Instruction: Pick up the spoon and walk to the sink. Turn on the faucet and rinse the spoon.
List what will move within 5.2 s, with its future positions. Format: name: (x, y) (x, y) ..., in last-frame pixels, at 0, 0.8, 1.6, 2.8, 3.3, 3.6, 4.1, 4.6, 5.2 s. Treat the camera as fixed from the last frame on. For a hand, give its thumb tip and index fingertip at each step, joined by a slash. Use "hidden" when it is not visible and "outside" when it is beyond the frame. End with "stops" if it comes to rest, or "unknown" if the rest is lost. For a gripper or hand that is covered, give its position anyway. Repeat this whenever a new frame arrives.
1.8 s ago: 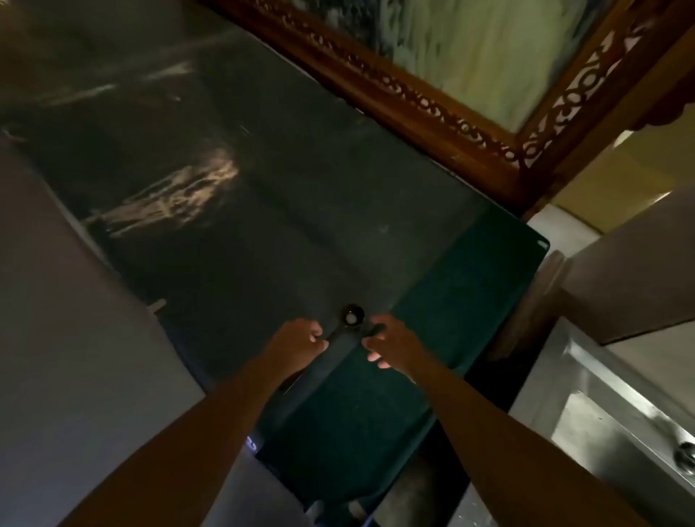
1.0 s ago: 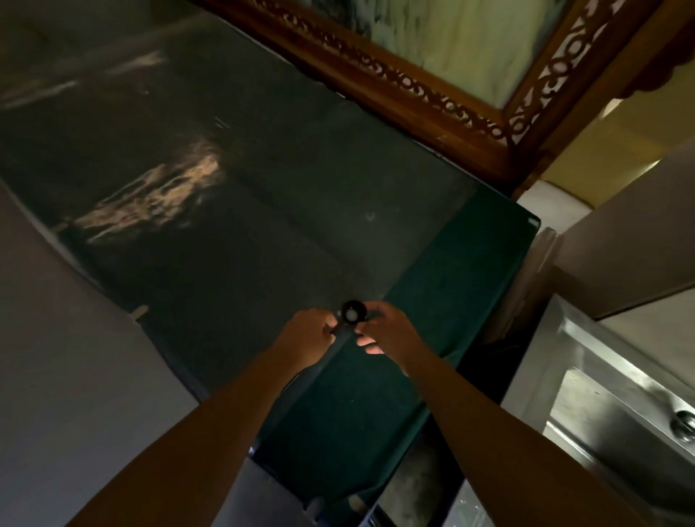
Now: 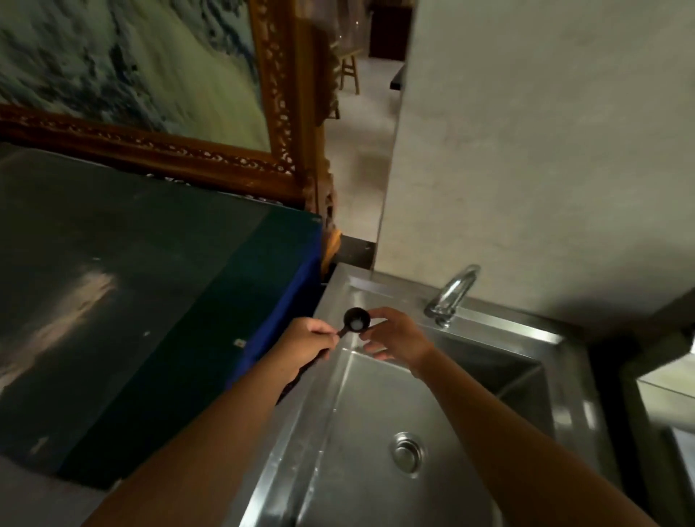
black long-handled spoon: (324, 348) (393, 365) (398, 358) (391, 361) (406, 348) (420, 333) (436, 327) (453, 314) (404, 348)
chrome faucet handle: (431, 310) (431, 310) (442, 312) (440, 292) stops
left hand: (333, 342)/(338, 341) (401, 359)/(406, 357) (408, 351)/(411, 350) (401, 352)/(403, 350) (411, 342)/(417, 341) (430, 330)/(433, 329) (435, 329)/(436, 326) (421, 333)/(426, 330) (406, 342)/(413, 343)
right hand: (368, 335)/(363, 320) (446, 315)/(464, 307) (440, 300)/(443, 304) (424, 331)/(417, 334) (434, 325)/(423, 327) (452, 311)/(438, 317) (473, 296)/(469, 301) (494, 283)/(486, 287) (438, 318)/(428, 322)

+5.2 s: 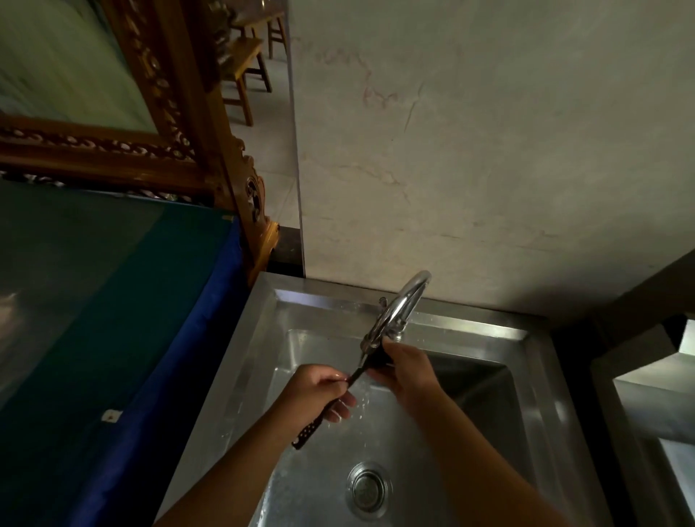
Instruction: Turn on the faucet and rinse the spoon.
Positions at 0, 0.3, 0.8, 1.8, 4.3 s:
black long-handled spoon: (341, 391) (325, 408) (330, 397) (341, 395) (335, 399)
left hand: (342, 385)/(352, 382) (341, 389)/(350, 388) (339, 394)/(347, 400) (346, 392)/(355, 397) (351, 379)/(367, 375)
right hand: (383, 342)/(371, 348) (364, 364)/(352, 366) (361, 375)/(354, 380) (362, 372)/(352, 370) (378, 324)/(380, 315)

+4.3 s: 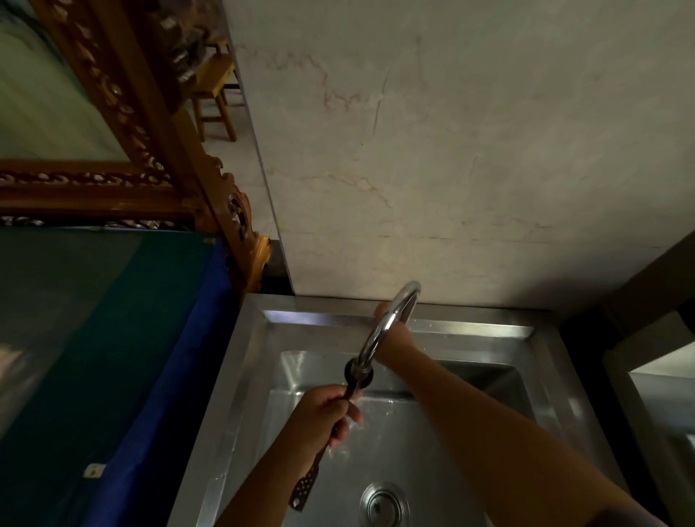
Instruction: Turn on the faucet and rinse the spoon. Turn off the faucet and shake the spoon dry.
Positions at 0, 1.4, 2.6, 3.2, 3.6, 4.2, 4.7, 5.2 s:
black long-handled spoon: (331, 428) outside outside outside outside outside outside outside
chrome faucet handle: (380, 316) (383, 364) stops
left hand: (347, 404)/(363, 398) outside outside outside outside outside outside outside
right hand: (373, 338)/(374, 327) outside unknown

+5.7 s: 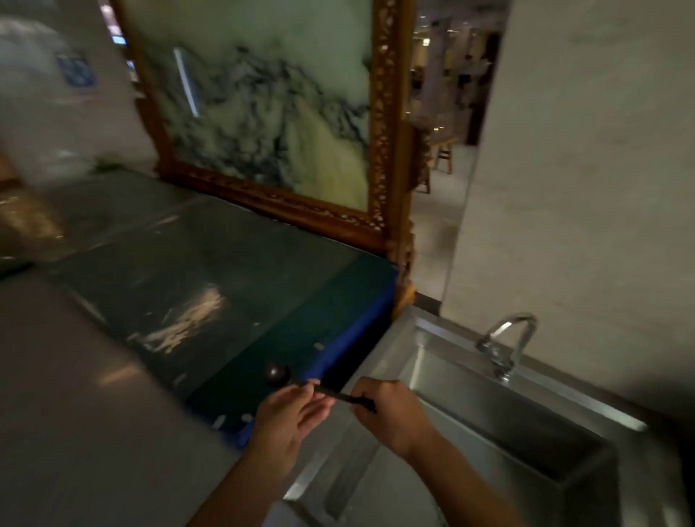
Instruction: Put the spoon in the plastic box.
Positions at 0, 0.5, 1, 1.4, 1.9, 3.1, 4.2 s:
black long-handled spoon: (324, 391) (41, 477) outside outside outside outside outside
left hand: (310, 391)/(319, 387) (32, 484)/(37, 482) outside outside outside outside outside
right hand: (356, 405)/(354, 398) (100, 467)/(111, 452) outside outside outside outside outside

